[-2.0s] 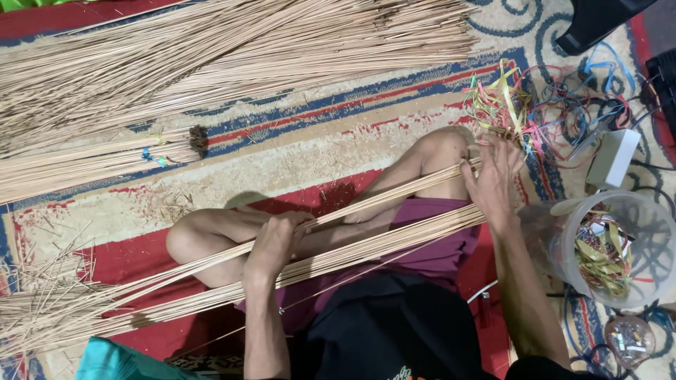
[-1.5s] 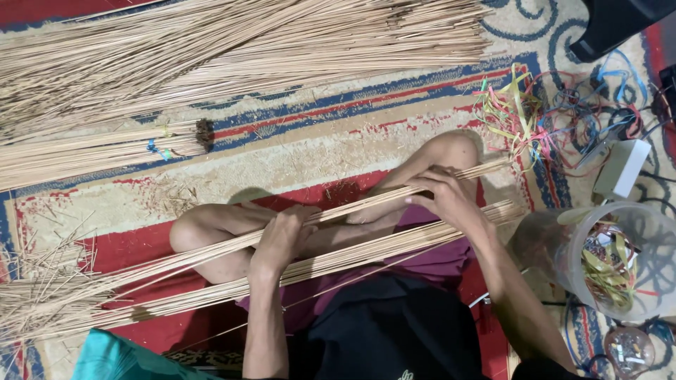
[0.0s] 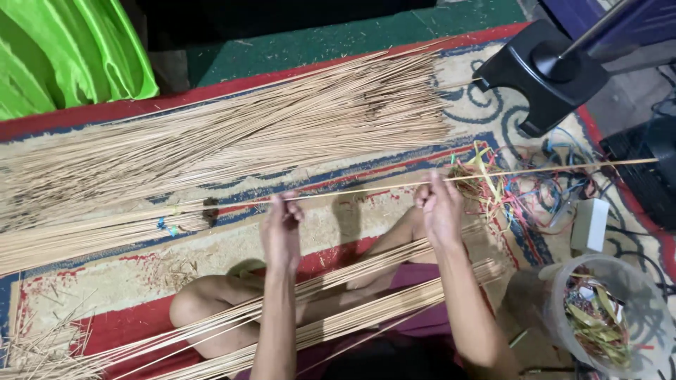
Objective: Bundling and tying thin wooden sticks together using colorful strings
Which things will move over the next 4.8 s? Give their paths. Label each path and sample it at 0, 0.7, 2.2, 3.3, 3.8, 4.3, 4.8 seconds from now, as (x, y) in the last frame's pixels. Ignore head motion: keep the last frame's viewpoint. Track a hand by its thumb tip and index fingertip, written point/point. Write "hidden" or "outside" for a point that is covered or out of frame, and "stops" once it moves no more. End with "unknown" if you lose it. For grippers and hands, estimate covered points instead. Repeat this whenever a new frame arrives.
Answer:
long thin wooden stick: (428, 183) (490, 231) (512, 208) (536, 151) (446, 169) (400, 193) (382, 193)
left hand: (273, 198)/(294, 195) (269, 272)/(286, 273) (291, 244)/(306, 252) (301, 208)/(313, 207) (334, 205)/(323, 190) (301, 205)/(317, 204) (297, 206)/(311, 204)
right hand: (435, 172)/(423, 178) (411, 237)/(408, 239) (368, 242)/(363, 245) (347, 197)/(341, 179) (351, 195)/(345, 182) (340, 202)/(339, 187) (344, 193)/(346, 174)

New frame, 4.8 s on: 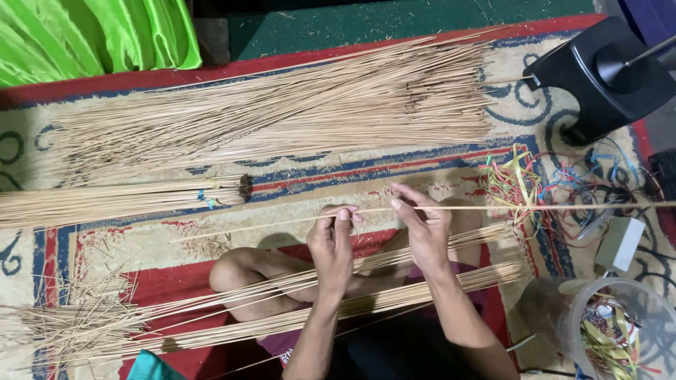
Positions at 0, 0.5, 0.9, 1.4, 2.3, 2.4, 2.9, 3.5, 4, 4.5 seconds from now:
long thin wooden stick: (428, 208) (390, 214) (384, 218) (376, 220) (358, 221) (358, 221) (354, 222) (362, 218) (363, 221) (348, 223)
left hand: (344, 210)/(357, 209) (342, 212)/(355, 215) (337, 212)/(350, 217) (325, 212)/(339, 220) (347, 219)/(357, 220) (337, 219)/(349, 220) (346, 215)/(361, 219) (329, 215)/(342, 217) (330, 218)/(343, 220) (324, 220)/(338, 224)
right hand: (390, 203)/(394, 184) (389, 209)/(388, 199) (379, 216)/(377, 217) (373, 223)/(368, 221) (387, 212)/(385, 204) (392, 214)/(389, 204) (390, 218)/(388, 209) (404, 212)/(404, 201) (395, 216)/(396, 200) (397, 214)/(389, 211)

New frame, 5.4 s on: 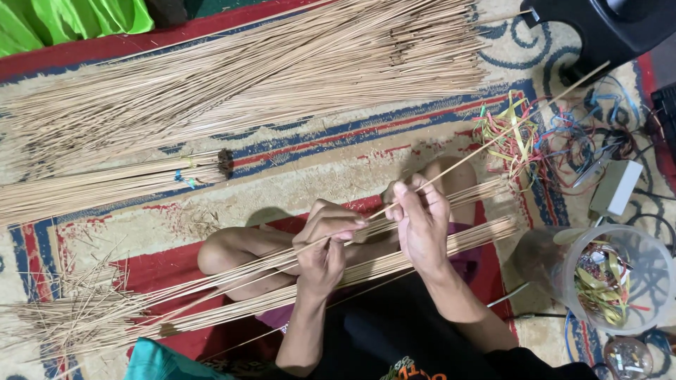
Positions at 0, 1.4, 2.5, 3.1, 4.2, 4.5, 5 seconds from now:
long thin wooden stick: (333, 234) (311, 220) (270, 218) (251, 221) (198, 241) (193, 240) (187, 244)
left hand: (346, 230)/(361, 230) (316, 214)/(333, 216) (316, 201)/(327, 200) (290, 206)/(309, 214) (314, 205)/(331, 205) (295, 208)/(313, 208) (292, 211)/(309, 209)
right hand: (400, 187)/(400, 190) (417, 181)/(390, 183) (397, 179)/(390, 168) (393, 194)/(379, 192) (397, 193)/(388, 192) (406, 197)/(395, 191) (429, 185)/(414, 179)

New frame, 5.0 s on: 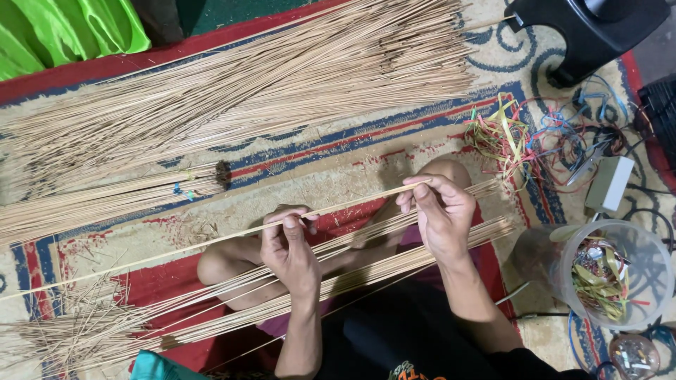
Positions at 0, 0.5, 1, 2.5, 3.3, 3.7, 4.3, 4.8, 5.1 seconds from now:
long thin wooden stick: (185, 250) (174, 248) (174, 264) (155, 235) (263, 273) hidden hidden hidden hidden
small loose bundle of wooden sticks: (254, 278) (254, 278) (254, 278) (254, 278) (261, 276) (264, 274) (271, 264) (256, 275) (256, 275)
left hand: (286, 215)/(303, 213) (299, 210)/(313, 208) (311, 212)/(323, 212) (294, 206)/(305, 202) (255, 268)/(273, 291) (264, 268)/(271, 289) (321, 260)/(322, 255) (317, 217)/(320, 216) (282, 128)/(290, 134)
right hand: (419, 185)/(405, 180) (396, 198)/(388, 181) (412, 191)/(399, 196) (367, 195)/(364, 194) (485, 189)/(494, 185) (486, 188)/(496, 174) (403, 226)/(406, 226) (385, 176)/(381, 169) (350, 106)/(342, 114)

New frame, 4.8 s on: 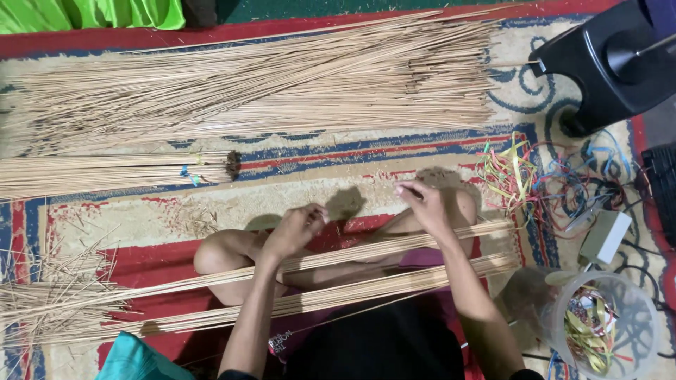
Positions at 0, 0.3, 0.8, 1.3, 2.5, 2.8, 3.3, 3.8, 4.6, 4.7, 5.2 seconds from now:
long thin wooden stick: hidden hidden (309, 134) (475, 145) (490, 207) (496, 217) (498, 235) (503, 238) (518, 243) (519, 246) (508, 243)
left hand: (325, 224)/(327, 224) (302, 130)/(306, 137) (293, 124)/(291, 127) (292, 130)/(302, 137) (337, 220)/(342, 221) (326, 230)/(340, 232) (326, 246)/(346, 262) (349, 261)/(352, 258) (346, 253)/(350, 252) (336, 247)/(342, 248) (338, 243)/(343, 244)
right hand: (396, 194)/(394, 187) (370, 119)/(360, 126) (377, 120)/(373, 124) (465, 138)/(462, 140) (421, 203)/(413, 205) (404, 211)/(395, 215) (383, 239)/(375, 243) (385, 237)/(378, 245) (364, 249)/(360, 250) (357, 252)/(353, 248) (362, 240)/(354, 241)

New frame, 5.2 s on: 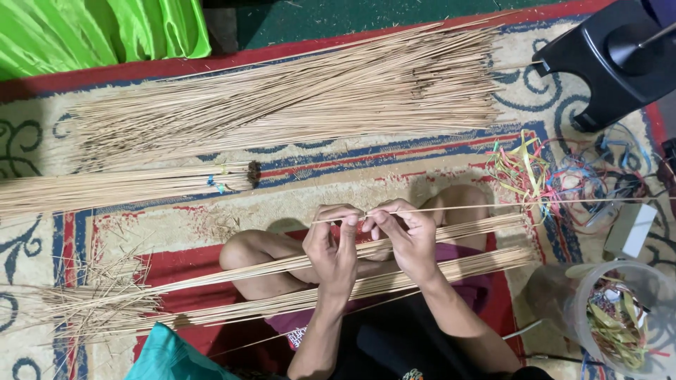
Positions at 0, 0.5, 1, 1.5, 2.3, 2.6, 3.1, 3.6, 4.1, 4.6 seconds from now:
long thin wooden stick: (507, 204) (505, 207) (494, 193) (485, 214) (480, 209) (459, 209) (459, 221) (450, 211) (429, 213) (426, 216)
left hand: (351, 213)/(356, 214) (336, 213)/(347, 221) (352, 212)/(358, 212) (337, 215)/(346, 220) (337, 216)/(347, 223) (348, 219)/(354, 220) (334, 218)/(345, 225) (342, 221)/(353, 224) (345, 223)/(356, 224) (349, 222)/(351, 221)
right hand: (374, 212)/(366, 215) (369, 220)/(367, 228) (387, 206)/(372, 222) (371, 222)/(371, 222) (387, 217)/(381, 222) (387, 215)/(383, 221) (370, 222)/(369, 230) (377, 220)/(373, 226) (381, 221)/(376, 225) (376, 222)/(372, 230)

